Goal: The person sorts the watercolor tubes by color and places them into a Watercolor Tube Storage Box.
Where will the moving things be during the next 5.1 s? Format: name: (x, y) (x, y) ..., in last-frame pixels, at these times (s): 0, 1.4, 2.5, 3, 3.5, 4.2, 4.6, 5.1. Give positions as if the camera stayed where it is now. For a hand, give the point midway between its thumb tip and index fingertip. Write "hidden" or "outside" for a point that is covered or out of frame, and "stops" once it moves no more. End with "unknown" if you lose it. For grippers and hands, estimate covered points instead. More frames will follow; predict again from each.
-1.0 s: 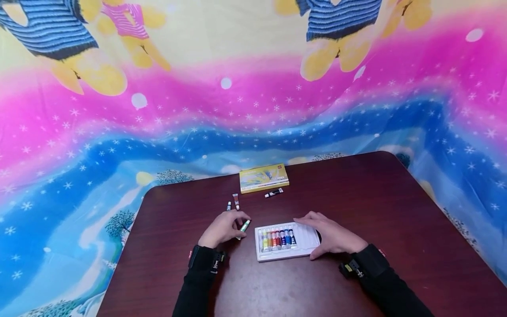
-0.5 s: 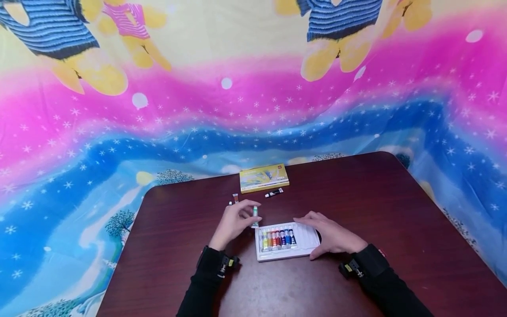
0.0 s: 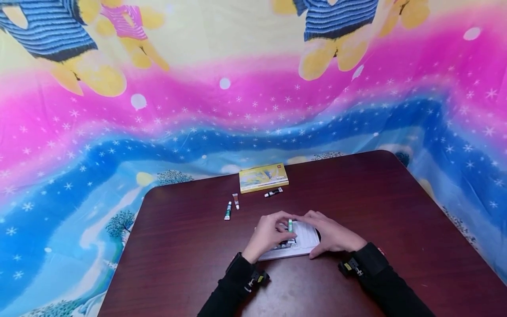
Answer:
light green paint tube: (291, 228) (294, 233) (297, 236) stops
dark green paint tube: (228, 211) (228, 211) (228, 211) (229, 206) (227, 213) (235, 204) (244, 202) (251, 202)
left hand: (297, 228) (300, 233) (300, 235) (236, 203) (228, 213) (240, 200) (249, 196) (256, 200)

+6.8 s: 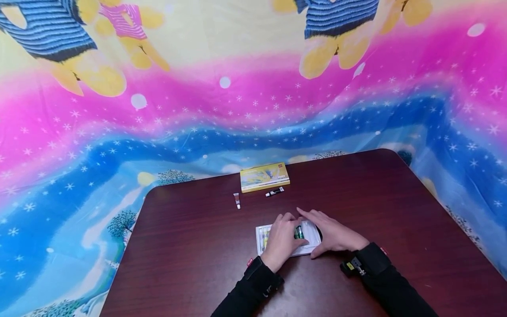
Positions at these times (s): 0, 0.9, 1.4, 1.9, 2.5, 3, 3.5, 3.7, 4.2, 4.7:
brown paint tube: (237, 200) (237, 200) (237, 200) (237, 200) (237, 200) (237, 200) (237, 200) (237, 200) (239, 204) (247, 214)
left hand: (306, 231) (306, 233) (307, 234) (305, 235) (307, 233) (284, 239) (273, 242) (272, 241) (240, 216) (242, 220)

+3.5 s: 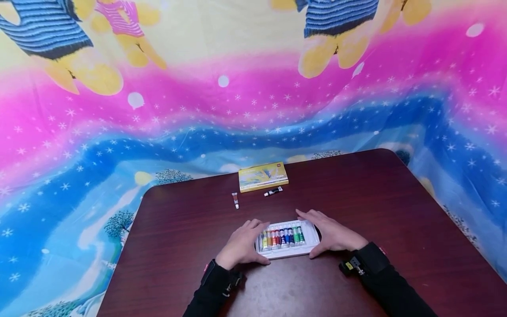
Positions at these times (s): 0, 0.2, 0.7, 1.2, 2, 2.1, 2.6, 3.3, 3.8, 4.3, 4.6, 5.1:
brown paint tube: (235, 200) (235, 200) (237, 204) (245, 214) (244, 222) (247, 225) (243, 211) (251, 210) (250, 206) (250, 205) (266, 211) (299, 228)
left hand: (271, 242) (271, 241) (239, 215) (241, 220) (247, 220) (250, 221) (247, 203) (256, 205) (253, 201) (252, 200) (269, 208) (303, 225)

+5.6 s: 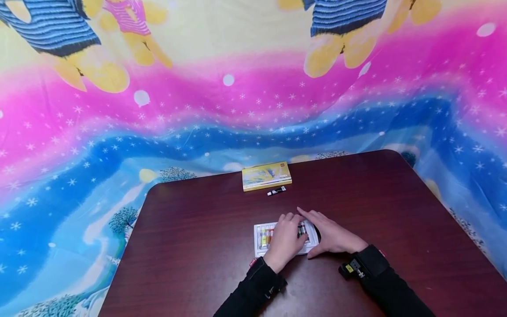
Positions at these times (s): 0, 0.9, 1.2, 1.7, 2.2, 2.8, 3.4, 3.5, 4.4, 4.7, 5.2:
black paint tube: (276, 191) (276, 191) (276, 191) (276, 191) (276, 191) (276, 191) (274, 192) (275, 194) (285, 192) (287, 197) (299, 216)
left hand: (306, 227) (306, 233) (306, 234) (307, 233) (277, 240) (268, 241) stops
right hand: (303, 232) (303, 232) (303, 232) (303, 232) (303, 232) (300, 231) (276, 198) (277, 199) (284, 191) (285, 195) (296, 215)

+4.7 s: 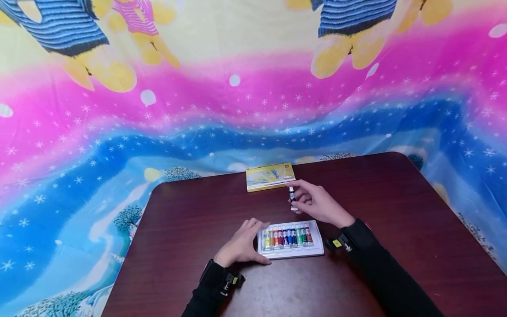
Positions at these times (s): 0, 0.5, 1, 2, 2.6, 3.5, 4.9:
black paint tube: (292, 198) (304, 217) (307, 230) (311, 234) (308, 236) (295, 297) (295, 297)
right hand: (290, 197) (301, 216) (306, 229) (310, 230) (310, 232) (310, 240) (317, 247)

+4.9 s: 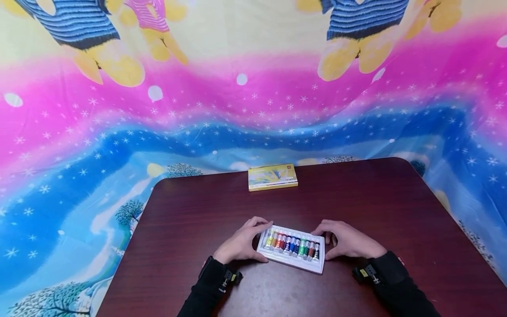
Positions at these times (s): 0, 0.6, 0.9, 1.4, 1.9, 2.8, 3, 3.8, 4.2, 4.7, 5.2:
white paint tube tray: (292, 247) (293, 260) (292, 262) (291, 266) stops
yellow cardboard paint box: (273, 178) (273, 178) (273, 178) (273, 178) (273, 178) (272, 179) (273, 182) (275, 189) (276, 190) stops
left hand: (271, 241) (276, 241) (277, 242) (278, 245) (273, 236) (277, 241) (277, 239) (271, 217) (269, 217) (269, 216) (269, 212)
right hand: (317, 248) (321, 277) (320, 288) (318, 291) (307, 219) (290, 187) (292, 193) (292, 206) (290, 214) (293, 209) (294, 205)

